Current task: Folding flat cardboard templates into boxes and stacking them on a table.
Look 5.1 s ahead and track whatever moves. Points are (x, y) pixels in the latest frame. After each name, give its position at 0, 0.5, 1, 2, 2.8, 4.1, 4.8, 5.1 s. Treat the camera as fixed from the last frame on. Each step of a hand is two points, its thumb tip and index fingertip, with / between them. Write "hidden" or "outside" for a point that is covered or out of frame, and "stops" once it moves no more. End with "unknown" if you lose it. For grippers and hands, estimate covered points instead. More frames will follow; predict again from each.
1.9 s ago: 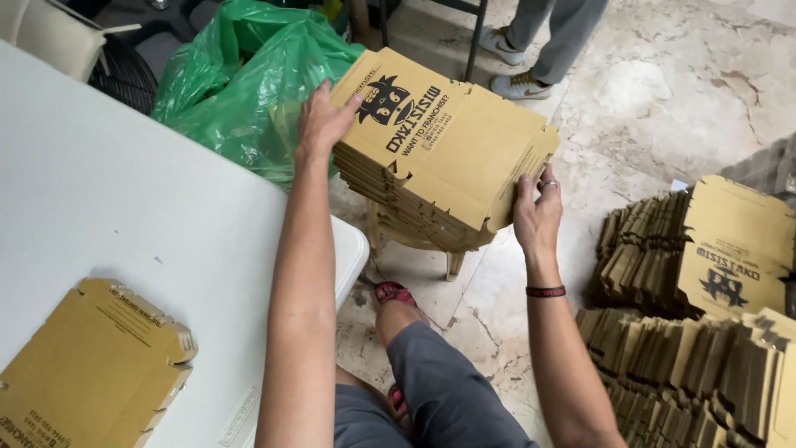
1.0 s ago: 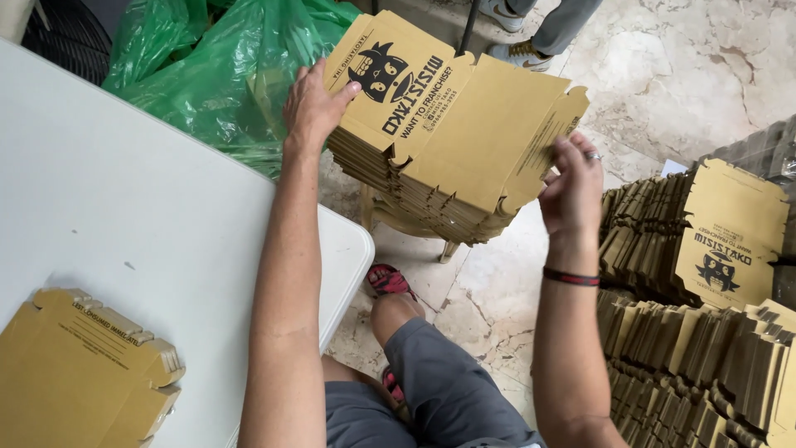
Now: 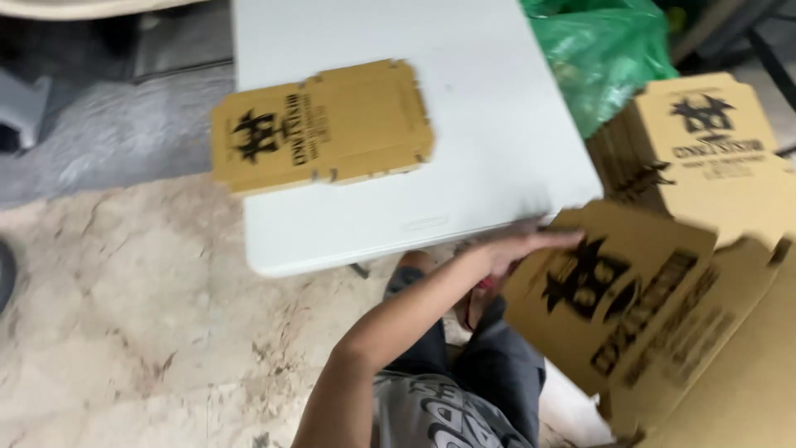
bundle of flat printed cardboard box templates: (678, 342) (525, 320) (400, 164) (433, 284) (433, 344) (425, 381) stops
left hand: (587, 230)/(587, 238) (391, 269)/(393, 264) (274, 205)/(259, 181) (308, 319)/(285, 297) (360, 326)/(370, 325) (383, 292)/(389, 325) (355, 297)/(365, 338) (350, 303)/(360, 344)

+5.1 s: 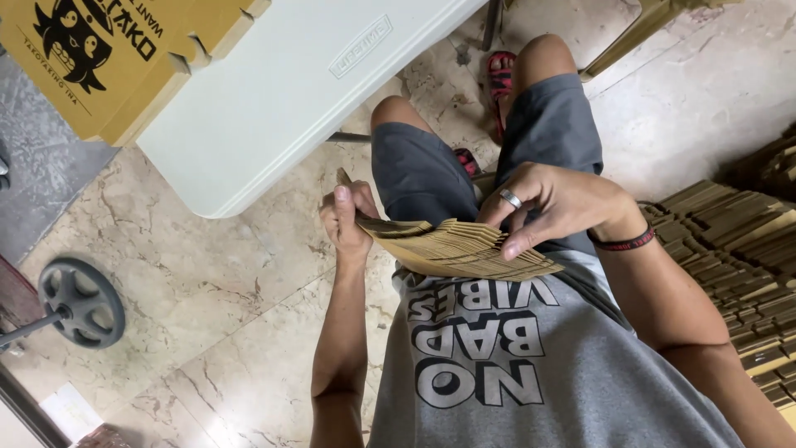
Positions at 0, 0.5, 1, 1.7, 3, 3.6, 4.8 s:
bundle of flat printed cardboard box templates: (454, 248) (453, 255) (444, 271) (450, 247) (450, 251) (449, 243) (443, 239)
left hand: (336, 190)/(374, 226) (333, 203)/(376, 237) (329, 223)/(374, 252) (332, 225)/(373, 254) (341, 220)/(371, 251) (343, 215)/(372, 244) (345, 210)/(375, 234)
right hand: (500, 264)/(471, 243) (504, 270)/(471, 252) (515, 284)/(475, 264) (501, 239)/(470, 234) (492, 231)/(461, 208) (498, 280)/(457, 238) (487, 279)/(454, 228)

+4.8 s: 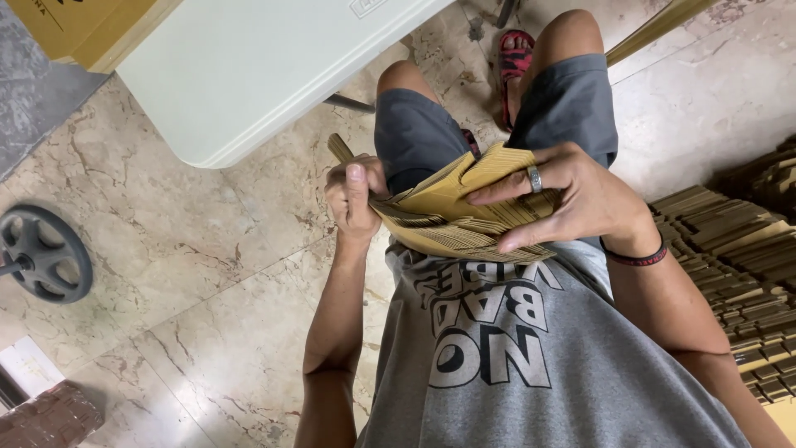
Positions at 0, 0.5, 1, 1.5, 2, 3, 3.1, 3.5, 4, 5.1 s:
left hand: (355, 169)/(381, 200) (354, 170)/(378, 205) (353, 171)/(376, 204) (353, 180)/(375, 212) (351, 195)/(379, 226) (357, 188)/(375, 218) (357, 187)/(373, 219) (357, 192)/(376, 224) (359, 192)/(378, 222) (359, 187)/(377, 217)
right hand: (502, 257)/(473, 200) (501, 253)/(470, 199) (501, 192)/(457, 185) (486, 256)/(459, 195) (492, 269)/(458, 209) (490, 271)/(452, 201) (482, 276)/(451, 200) (483, 264)/(452, 203) (470, 204)/(450, 186) (474, 250)/(446, 195)

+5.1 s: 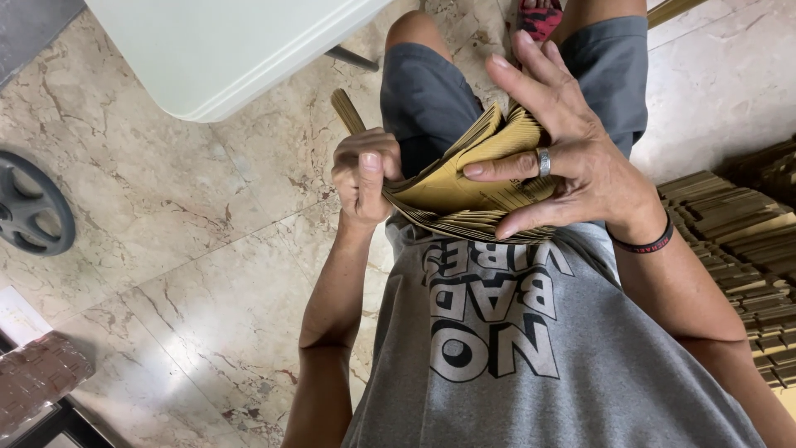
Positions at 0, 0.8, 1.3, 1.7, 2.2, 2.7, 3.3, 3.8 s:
bundle of flat printed cardboard box templates: (470, 184) (478, 145) (466, 150) (463, 156) (357, 48) outside outside outside
left hand: (371, 154)/(386, 188) (472, 24)/(451, 83) (362, 103)/(307, 95) (341, 123)/(343, 119) (171, 188)/(144, 151) outside outside outside
right hand: (492, 232)/(467, 169) (514, 153)/(568, 51) (542, 128)/(585, 75) (555, 85)/(584, 85) outside outside outside outside

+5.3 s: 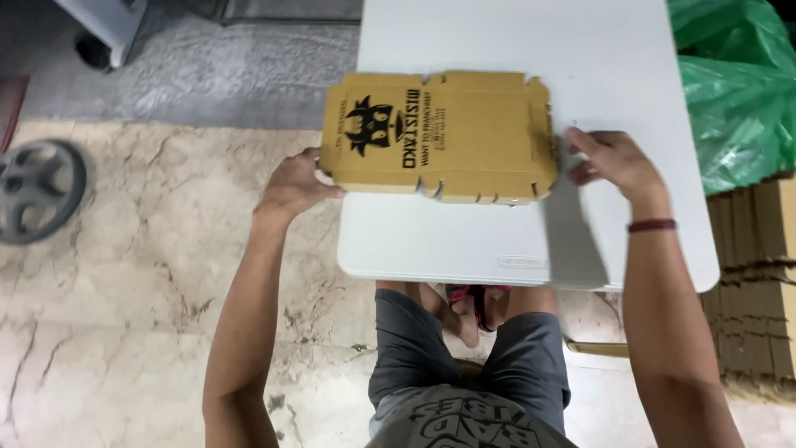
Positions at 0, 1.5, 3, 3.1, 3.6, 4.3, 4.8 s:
bundle of flat printed cardboard box templates: (435, 132) (454, 128) (457, 139) stops
left hand: (351, 200)/(329, 161) (360, 194)/(343, 154) (581, 353)/(600, 338) (640, 385)/(652, 349) outside/(778, 341) (757, 351)/(734, 328) (659, 314)/(713, 332)
right hand: (564, 135)/(571, 153) (552, 144)/(561, 153) outside outside outside outside outside

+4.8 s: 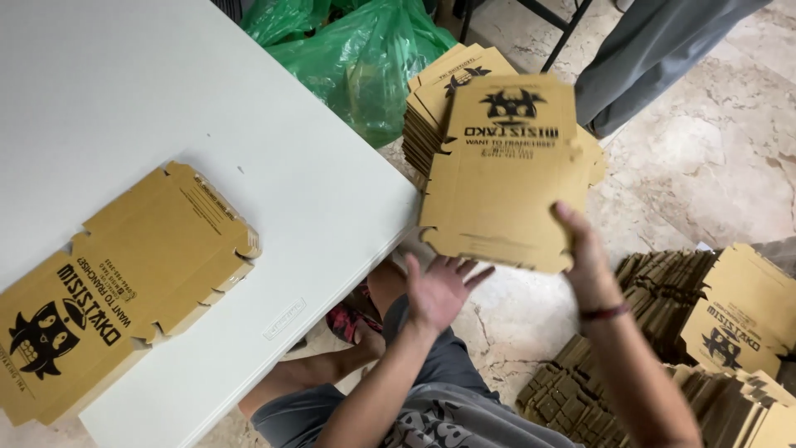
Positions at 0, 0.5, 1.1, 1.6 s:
bundle of flat printed cardboard box templates: (507, 174) (490, 213) (384, 305) (228, 268)
left hand: (403, 253)/(447, 228) (438, 241)/(414, 249) (267, 361)/(271, 346) (84, 425)/(53, 379)
right hand: (562, 202)/(555, 203) (547, 263)/(516, 264) (523, 223)/(474, 224) (334, 218)/(323, 209)

